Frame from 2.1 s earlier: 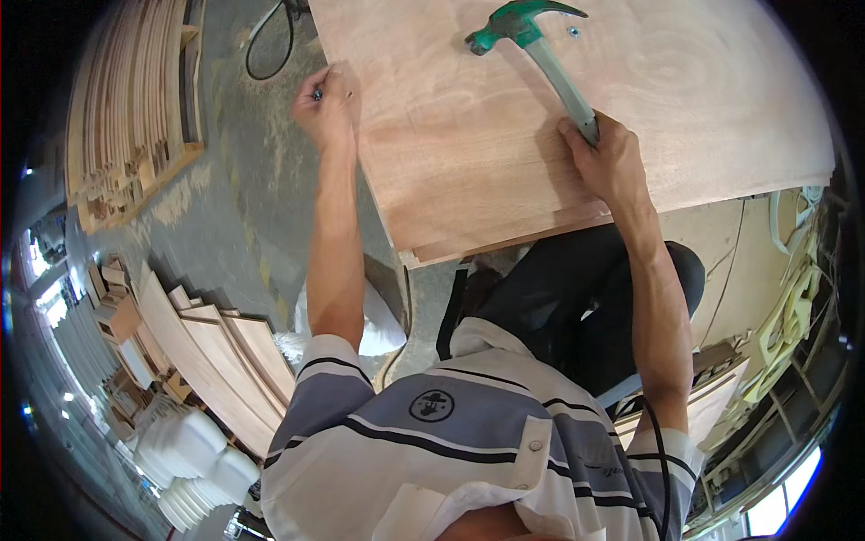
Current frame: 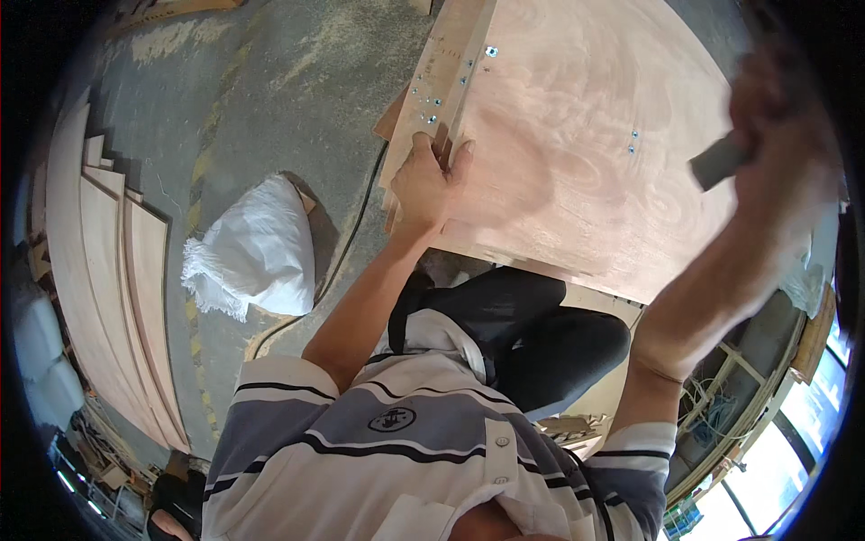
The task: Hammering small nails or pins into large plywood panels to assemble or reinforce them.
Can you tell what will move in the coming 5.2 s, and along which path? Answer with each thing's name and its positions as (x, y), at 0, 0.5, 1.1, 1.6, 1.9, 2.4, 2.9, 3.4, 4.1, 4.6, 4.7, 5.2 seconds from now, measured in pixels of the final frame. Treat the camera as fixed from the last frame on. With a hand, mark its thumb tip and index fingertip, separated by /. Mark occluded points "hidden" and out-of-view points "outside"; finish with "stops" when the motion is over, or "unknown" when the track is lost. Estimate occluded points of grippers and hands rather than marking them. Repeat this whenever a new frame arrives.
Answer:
green claw hammer: (737, 151) (708, 178) (747, 118) (588, 148) (584, 158) (581, 158) (580, 156) (579, 155) (576, 154) (581, 153) (580, 151) (583, 83)
plywood panel with metal inserts: (588, 142) (589, 142) (590, 138) (610, 142) (630, 170) (630, 170) (630, 170) (630, 170) (630, 170) (630, 170) (630, 170) (629, 155)
handful of metal T-nuts: hidden hidden hidden hidden (425, 118) (431, 80) (436, 51) (435, 54) (432, 49) (436, 51) (426, 56) hidden
small silver T-nut: hidden hidden hidden hidden hidden (466, 66) (488, 67) stops
left hand: (468, 148)/(434, 150) (470, 150)/(436, 154) (475, 149)/(437, 155) (464, 145)/(434, 152) (422, 98)/(420, 97) (446, 54)/(450, 63) (474, 54)/(464, 58) (471, 58)/(462, 57) (467, 54)/(457, 57) (470, 52)/(458, 48) (457, 53)/(441, 54) (461, 176)/(419, 167)
right hand: (755, 67)/(736, 46) (739, 75)/(712, 98) (751, 71)/(716, 72) (586, 195)/(588, 213) (574, 205)/(572, 215) (574, 202)/(572, 213) (571, 202)/(569, 211) (572, 202)/(570, 212) (570, 201)/(567, 214) (573, 199)/(570, 211) (571, 197)/(568, 212) (569, 142)/(571, 155)

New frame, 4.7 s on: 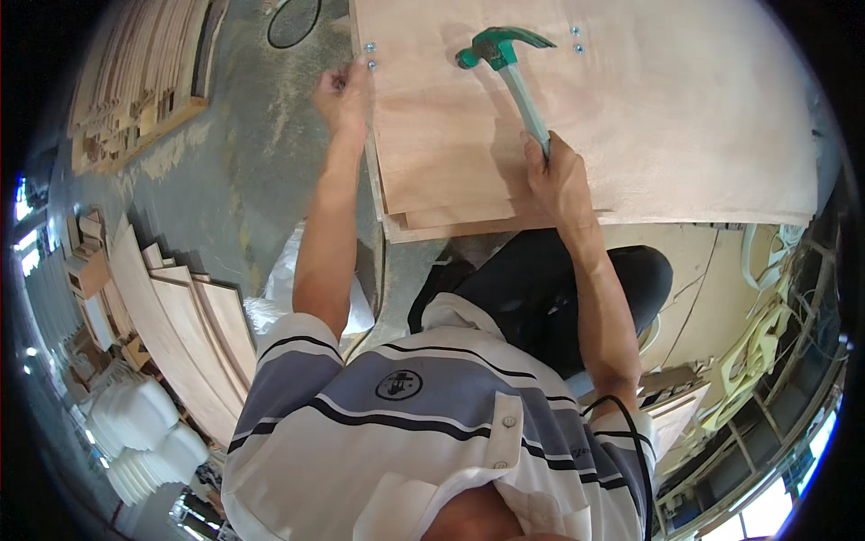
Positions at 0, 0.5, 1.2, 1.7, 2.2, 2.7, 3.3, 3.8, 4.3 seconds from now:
green claw hammer: (518, 87) (434, 28) (402, 75) (435, 70) outside (584, 112) outside (504, 77) (584, 117)
plywood panel with metal inserts: (578, 84) (564, 61) (558, 69) (558, 74) (534, 74) (558, 53) (565, 49) stops
left hand: (362, 64)/(353, 72) (414, 169)/(383, 176) (415, 162)/(384, 162) (420, 177)/(386, 177) (418, 173)/(381, 172) (412, 174)/(373, 172) (501, 177)/(479, 171) (503, 180)/(487, 175) (496, 179)/(480, 177)
right hand: (529, 140)/(542, 156) (455, 92)/(478, 101) (455, 99)/(472, 99) (486, 89)/(505, 94) (496, 57)/(510, 51) (608, 161)/(623, 174) outside/(553, 18) (552, 121)/(567, 129) (631, 155)/(648, 162)

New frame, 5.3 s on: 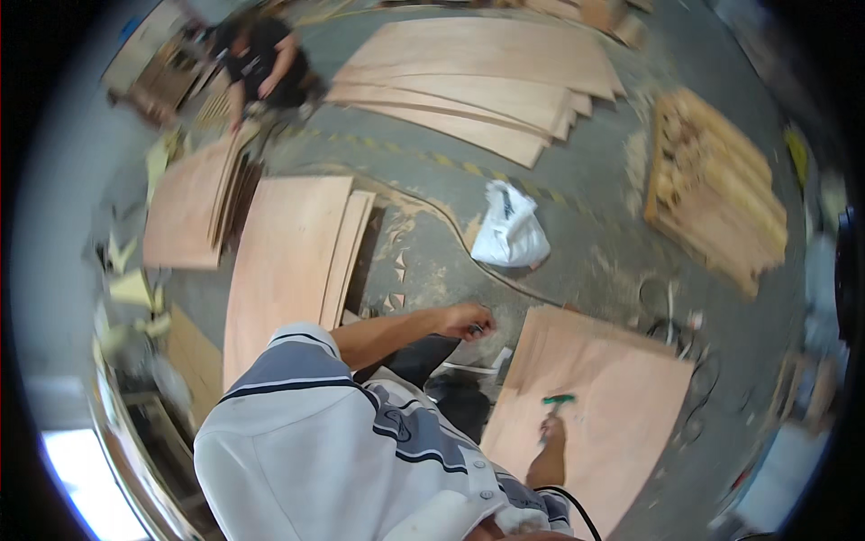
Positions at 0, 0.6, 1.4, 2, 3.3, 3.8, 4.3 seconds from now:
green claw hammer: (556, 410) hidden hidden hidden (615, 101) (618, 124) (624, 109)
handful of metal T-nuts: (477, 327) (421, 310) (415, 274) (381, 185) hidden hidden hidden
left hand: (486, 330)/(493, 333) (428, 291)/(436, 296) (414, 255)/(425, 255) (367, 161)/(385, 169) (540, 54)/(533, 51) (544, 46)/(542, 43) (536, 50)/(534, 55)
right hand: (550, 412)/(544, 418) (570, 402)/(572, 411) (540, 381)/(540, 391) (560, 299)/(560, 305) (604, 98)/(604, 99) (600, 116)/(598, 117) (613, 103)/(609, 105)

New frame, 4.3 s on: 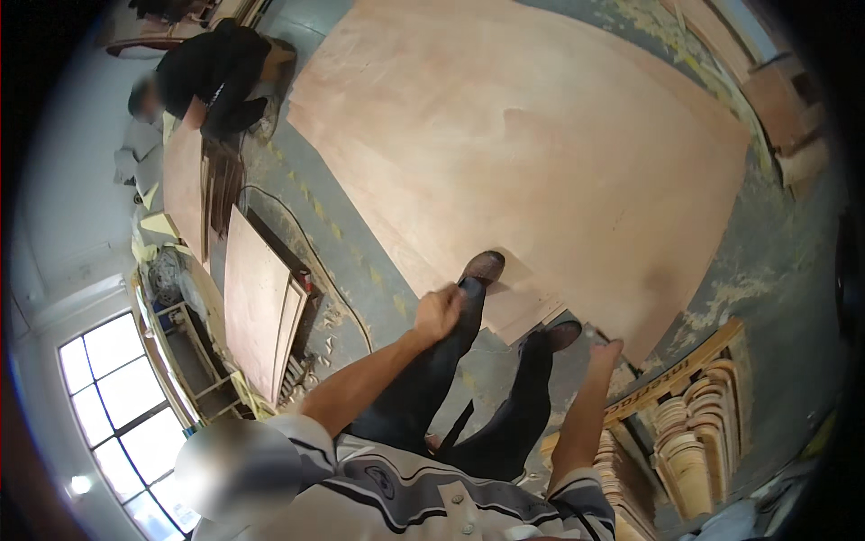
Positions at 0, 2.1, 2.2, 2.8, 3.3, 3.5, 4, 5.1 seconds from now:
green claw hammer: (618, 354) hidden hidden hidden (474, 448) (456, 454) hidden hidden
plywood panel with drilled holes: (520, 156) (464, 284) (466, 287) (498, 333) (519, 330) (516, 316) (466, 373) (415, 487)
left hand: (461, 298)/(455, 299) (365, 247)/(354, 254) (364, 249)/(351, 255) (395, 244)/(393, 252) (343, 80)/(363, 127) (354, 96)/(345, 109) (343, 148)/(308, 149) (359, 419)/(335, 413)
right hand: (618, 331)/(615, 323) (489, 527)/(479, 510) (489, 528)/(479, 511) (478, 513)/(485, 489) (514, 465)/(507, 455) (502, 473)/(497, 461) (446, 493)/(441, 486) outside

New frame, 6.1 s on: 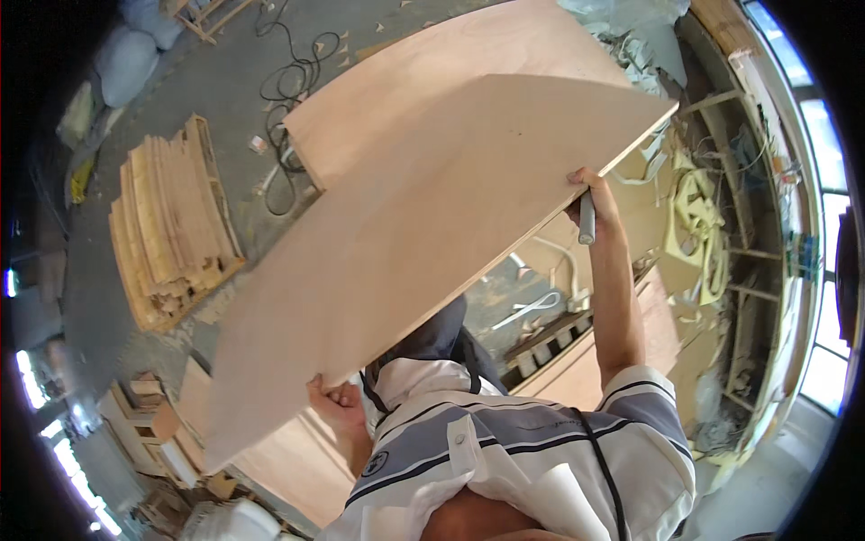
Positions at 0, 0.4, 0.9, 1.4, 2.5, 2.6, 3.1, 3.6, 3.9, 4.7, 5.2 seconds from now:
green claw hammer: (587, 219) (623, 165) (669, 106) (663, 100) (640, 146) (654, 161) (670, 137) (693, 156) (692, 136) (632, 90) (630, 97)
plywood panel with drilled holes: (419, 230) (493, 161) (564, 84) (533, 74) (450, 140) stops
handful of metal T-nuts: hidden hidden hidden hidden hidden hidden (586, 165) (603, 132) (623, 120) (619, 43) (598, 52)
left hand: (313, 373)/(323, 385) (358, 307)/(368, 311) (503, 179)/(515, 189) (559, 132)/(567, 140) (538, 211)/(542, 222) (544, 240)/(553, 240) (577, 152)/(582, 155) (599, 121)/(604, 127) (616, 103)/(617, 106) (617, 36)/(618, 42) (601, 49)/(602, 51)
right hand: (573, 174)/(567, 171) (614, 134)/(610, 130) (655, 82)/(652, 81) (653, 86)/(647, 83) (635, 141)/(634, 143) (641, 156)/(642, 157) (669, 145)/(668, 150) (695, 169)/(699, 176) (695, 144)/(696, 156) (638, 97)/(640, 108) (633, 103)/(634, 111)

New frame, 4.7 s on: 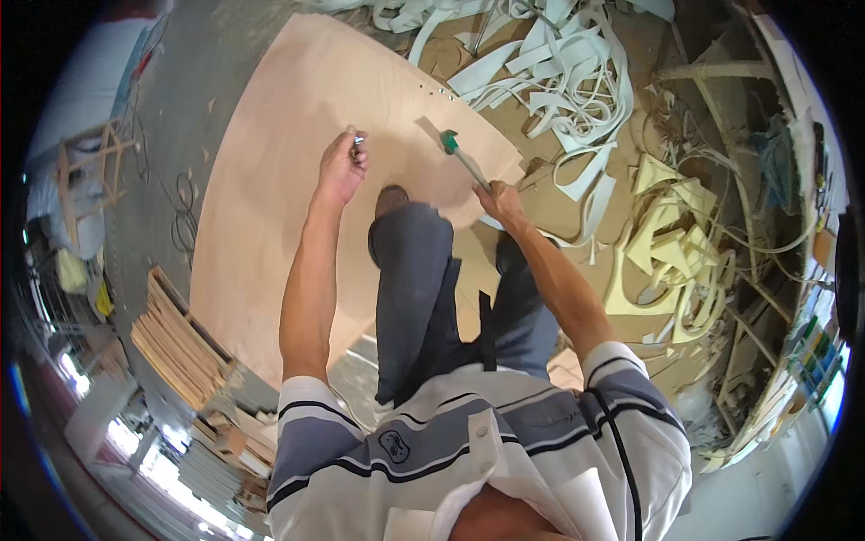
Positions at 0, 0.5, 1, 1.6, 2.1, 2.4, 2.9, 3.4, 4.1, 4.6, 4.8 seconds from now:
green claw hammer: (468, 164) (474, 168) (470, 172) (468, 171) (469, 172) (466, 172) (465, 145) (444, 108) (474, 62) (429, 111) (438, 40)
handful of metal T-nuts: (358, 143) (397, 97) (408, 82) (409, 78) (411, 77) (412, 76) hidden hidden hidden hidden hidden
left hand: (350, 128)/(362, 136) (402, 85)/(409, 84) (418, 86)/(418, 86) (419, 84)/(418, 83) (417, 85)/(414, 83) (421, 86)/(416, 83) (385, 87)/(386, 93) (324, 149)/(333, 152) (331, 132)/(335, 130) stops
right hand: (474, 186)/(490, 194) (471, 192)/(478, 205) (458, 194)/(461, 213) (453, 194)/(459, 214) (455, 195)/(460, 213) (453, 196)/(460, 210) (460, 171)/(463, 189) (447, 132)/(455, 142) (477, 90)/(472, 111) (433, 130)/(442, 142) (432, 70)/(434, 91)

